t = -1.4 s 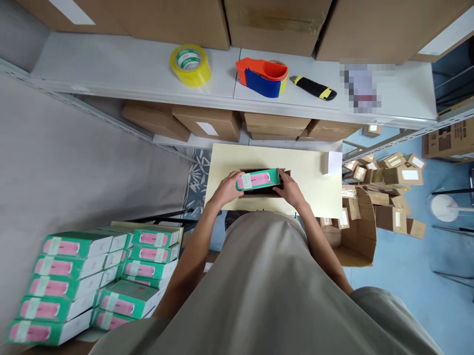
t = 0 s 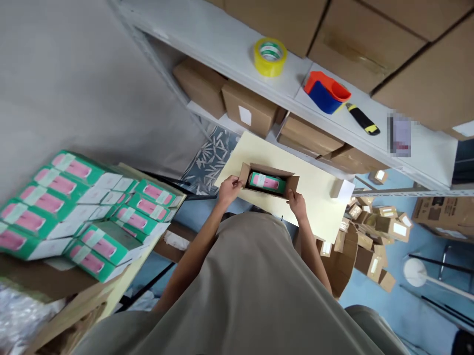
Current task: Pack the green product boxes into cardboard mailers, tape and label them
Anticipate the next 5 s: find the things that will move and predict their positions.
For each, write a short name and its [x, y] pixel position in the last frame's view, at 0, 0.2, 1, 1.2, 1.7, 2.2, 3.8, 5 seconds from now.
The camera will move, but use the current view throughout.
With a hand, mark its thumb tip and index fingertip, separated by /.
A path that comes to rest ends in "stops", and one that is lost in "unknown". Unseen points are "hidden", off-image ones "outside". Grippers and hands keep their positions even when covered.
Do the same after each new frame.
brown cardboard mailer: [267, 182] [234, 186] [123, 217] [122, 218] [122, 218] [123, 218] [127, 218] [157, 211]
green and pink product box: [267, 182] [235, 186] [133, 218] [133, 218] [132, 219] [134, 215] [139, 215] [164, 208]
small white plastic packet: hidden hidden hidden [1, 344] outside [96, 232] [131, 223] [150, 213]
small white plastic packet: hidden hidden outside outside outside outside outside [181, 208]
left hand: [241, 182]/[240, 184] [206, 195]/[204, 197] [67, 277]/[74, 271] [7, 337]/[10, 329] outside [89, 227]/[83, 223] outside [126, 228]/[132, 230]

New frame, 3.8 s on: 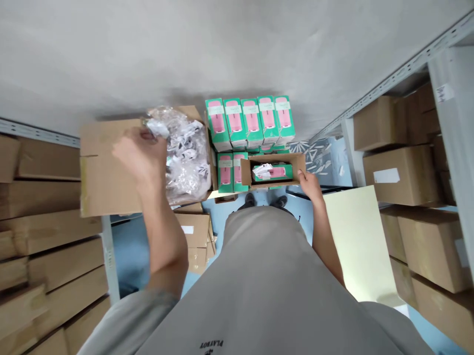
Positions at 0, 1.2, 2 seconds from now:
brown cardboard mailer: [273, 171] [302, 194] [369, 249]
green and pink product box: [273, 173] [302, 193] [369, 254]
small white plastic packet: [262, 171] [292, 186] [369, 244]
small white plastic packet: [157, 128] [310, 204] hidden
left hand: [164, 140]/[159, 135] [280, 184]/[277, 187] [360, 240]/[361, 231]
right hand: [298, 170]/[296, 179] [321, 212]/[312, 219] [368, 266]/[370, 262]

